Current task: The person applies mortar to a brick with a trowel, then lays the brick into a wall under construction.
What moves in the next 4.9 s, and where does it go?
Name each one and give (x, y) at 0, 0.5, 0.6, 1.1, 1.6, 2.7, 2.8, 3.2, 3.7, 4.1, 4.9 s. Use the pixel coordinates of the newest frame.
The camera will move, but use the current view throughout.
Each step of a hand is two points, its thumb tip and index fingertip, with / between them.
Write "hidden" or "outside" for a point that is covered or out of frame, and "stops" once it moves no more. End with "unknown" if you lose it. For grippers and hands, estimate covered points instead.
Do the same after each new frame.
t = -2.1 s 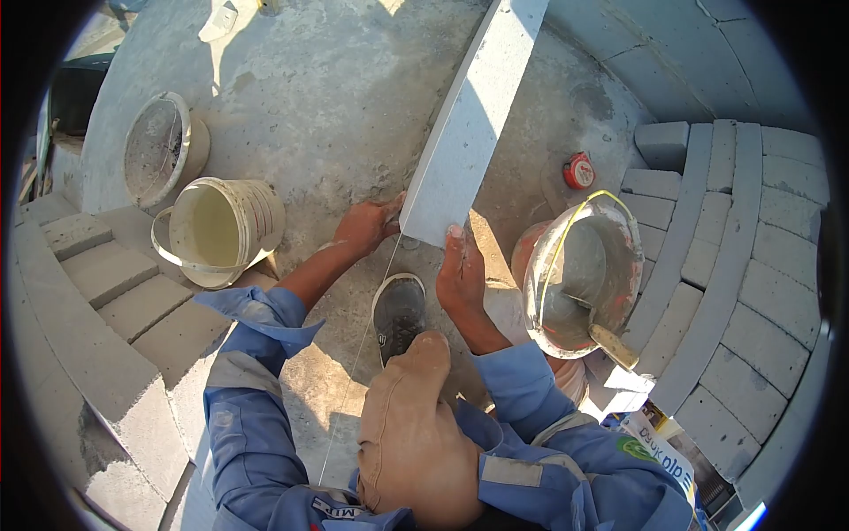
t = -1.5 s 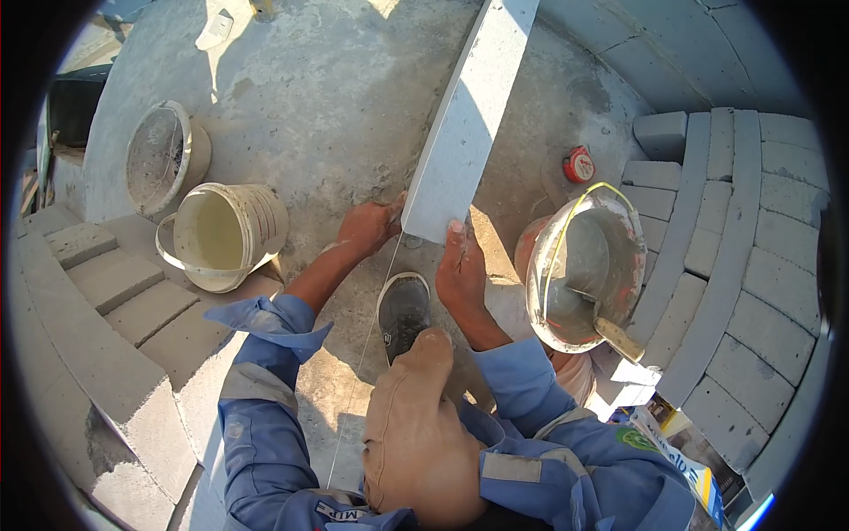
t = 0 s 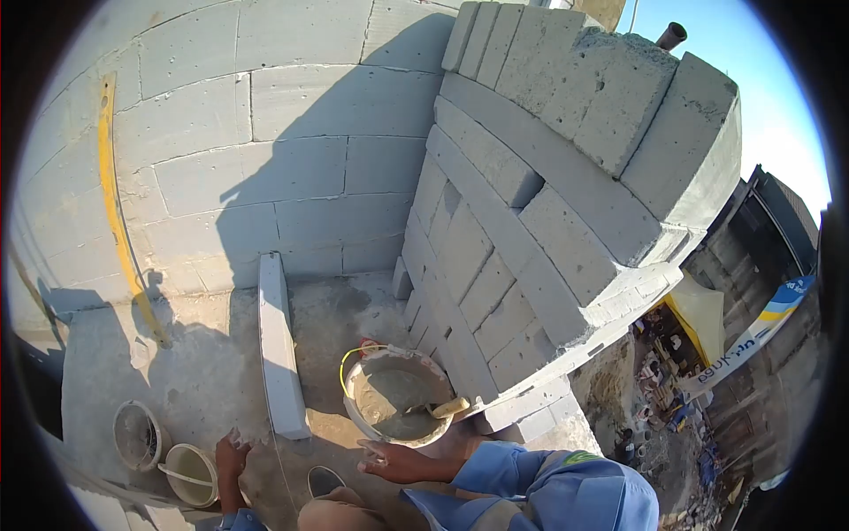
claw hammer: hidden hidden hidden hidden hidden (240, 308) (243, 309) (240, 310) (230, 317) (252, 272) (273, 283)
left hand: (252, 450)/(233, 430) (263, 488)/(242, 474) (278, 493)/(260, 481) (258, 463)/(249, 458) (299, 448)/(284, 424) (298, 444)/(285, 427) (298, 443)/(285, 425) (298, 446)/(285, 423) (297, 447)/(285, 424) (304, 444)/(279, 414) (300, 438)/(276, 410)
right hand: (361, 467)/(360, 441) outside outside (366, 20)/(363, 15) (220, 152)/(233, 144) (243, 294)/(245, 291) (243, 294)/(244, 288) (242, 295)/(245, 295) (243, 308)/(245, 307) (266, 296)/(271, 285) (277, 297)/(288, 311)

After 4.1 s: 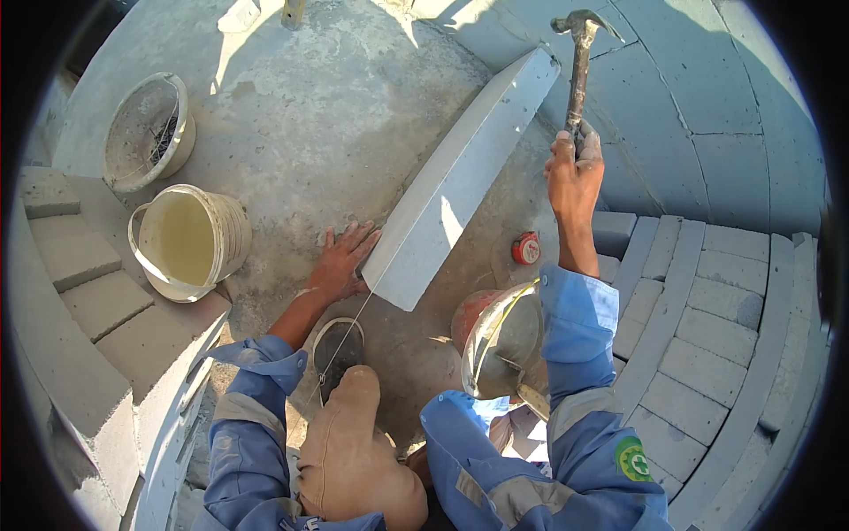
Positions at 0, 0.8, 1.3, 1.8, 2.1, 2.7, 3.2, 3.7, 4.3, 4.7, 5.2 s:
claw hammer: (578, 77) (551, 101) (551, 106) (470, 314) (403, 391) (358, 387) (365, 390) (382, 380) (403, 338) (386, 349) (369, 357)
long light-gray concrete block: (455, 179) (455, 179) (455, 179) (451, 186) (448, 206) (461, 192) (459, 190) (460, 184) (461, 182) (458, 186) (459, 189)
left hand: (370, 288)/(377, 232) (376, 284)/(379, 224) (377, 285)/(383, 220) (366, 285)/(388, 229) (377, 290)/(381, 243) (401, 277)/(378, 253) (400, 272)/(378, 248) (402, 277)/(381, 246) (399, 271)/(379, 252) (402, 273)/(384, 253) (404, 282)/(382, 259)
right hand: (566, 127)/(575, 118) (543, 123)/(524, 142) (545, 135)/(533, 148) (483, 353)/(478, 354) (428, 410)/(446, 401) (386, 396)/(391, 378) (394, 395)/(401, 382) (412, 385)/(425, 375) (423, 357)/(437, 348) (414, 366)/(428, 355) (398, 373)/(413, 359)

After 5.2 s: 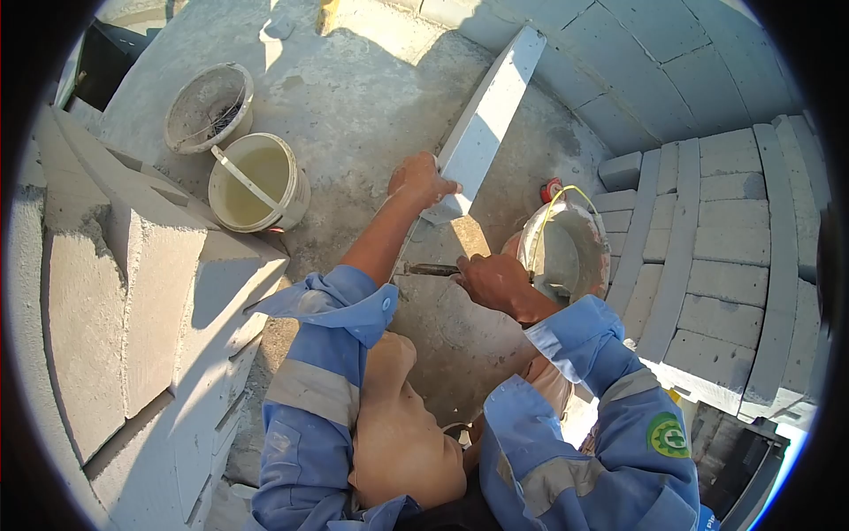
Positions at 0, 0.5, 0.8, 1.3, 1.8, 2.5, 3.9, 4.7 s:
claw hammer: (431, 269) (422, 269) (391, 270) (386, 211) (384, 203) (385, 197) (442, 275) (441, 284)
left hand: (456, 192)/(435, 181) (452, 202)/(438, 186) (442, 161)/(437, 181) (454, 204)/(437, 193) stops
right hand: (459, 280)/(471, 268) (443, 289)/(459, 280) (389, 284)/(401, 283) (387, 246)/(395, 240) (381, 242)/(386, 241) (367, 240)/(381, 235) (473, 279)/(475, 268) (473, 292)/(479, 279)

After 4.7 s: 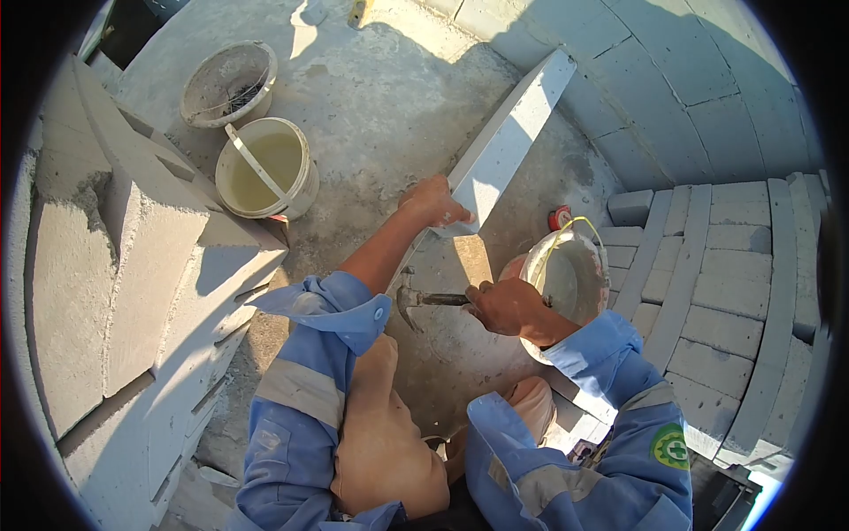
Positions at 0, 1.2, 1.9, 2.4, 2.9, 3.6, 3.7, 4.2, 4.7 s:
claw hammer: (440, 299) (437, 321) (515, 110) (501, 68) (498, 69) (520, 232) (523, 272) (472, 287) (470, 281)
long light-gray concrete block: (508, 138) (509, 137) (521, 124) (506, 140) (498, 140) (512, 136) (512, 137) (512, 141) (509, 134)
right hand: (471, 311)/(479, 298) (444, 342)/(458, 344) (508, 152)/(506, 133) (483, 86)/(483, 84) (486, 81)/(485, 85) (499, 277)/(496, 278) (498, 300)/(496, 313) (459, 287)/(457, 302) (454, 291)/(453, 298)

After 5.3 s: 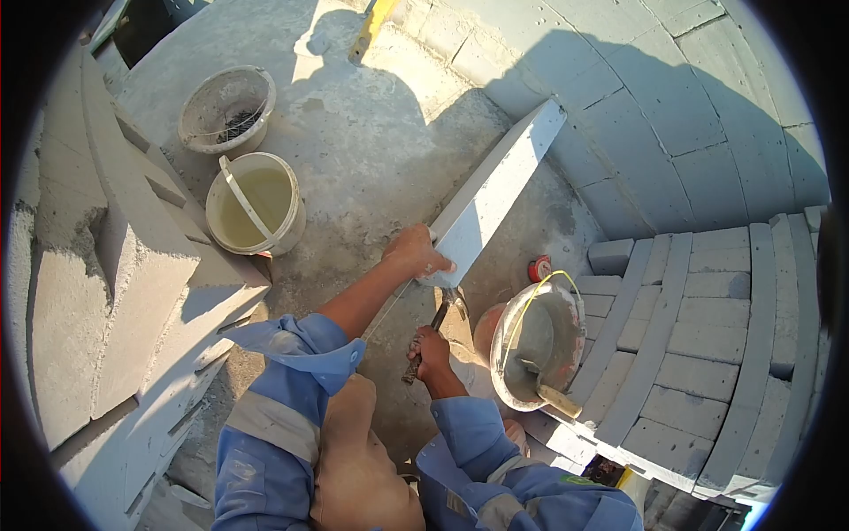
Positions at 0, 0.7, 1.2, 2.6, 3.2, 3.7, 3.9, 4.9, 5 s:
claw hammer: (439, 319) (439, 319) (435, 318) (436, 320) (453, 342) (617, 246) (608, 162) (569, 131) (567, 131)
long light-gray concrete block: (495, 189) (494, 189) (495, 191) (495, 190) (523, 183) (522, 160) (524, 158) stops
left hand: (447, 270)/(432, 253) (443, 267)/(430, 251) (443, 267)/(430, 249) (443, 268)/(430, 250) (480, 239)/(484, 197) (541, 217)/(533, 167) (539, 212)/(536, 162) unknown
right hand: (418, 326)/(420, 333) (418, 330)/(421, 337) (413, 331)/(416, 336) (416, 331)/(420, 333) (436, 364)/(440, 365) (601, 270)/(604, 260) (612, 188)/(598, 197) (566, 145)/(560, 158) (566, 146)/(557, 159)

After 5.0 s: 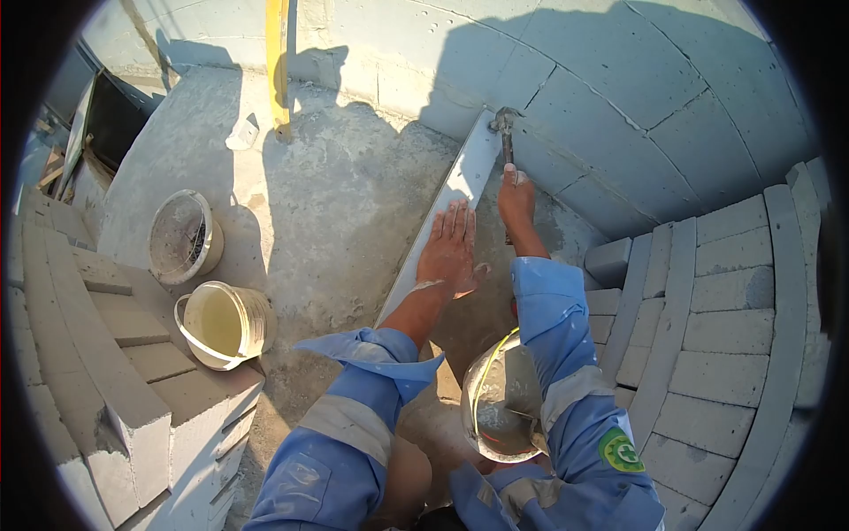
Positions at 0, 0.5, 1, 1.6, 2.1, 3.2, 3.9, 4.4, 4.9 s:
claw hammer: (507, 145) (509, 137) (501, 201) (500, 206) (502, 207) (518, 222) (499, 208) (506, 215) (505, 230)
long light-gray concrete block: (447, 202) (450, 205) (431, 227) (424, 243) stops
left hand: (485, 263)/(466, 209) (486, 265)/(468, 210) (482, 267)/(464, 212) (466, 260)/(465, 213) (463, 262)/(464, 214) (466, 257)/(466, 210) (469, 247)/(469, 211) stops
right hand: (508, 166)/(507, 181) (517, 155)/(517, 166) (501, 224)/(496, 233) (506, 230)/(507, 245) (505, 233)/(508, 241) (526, 218)/(509, 218) (488, 207)/(475, 202) (496, 216)/(484, 209) (496, 214)/(491, 216)

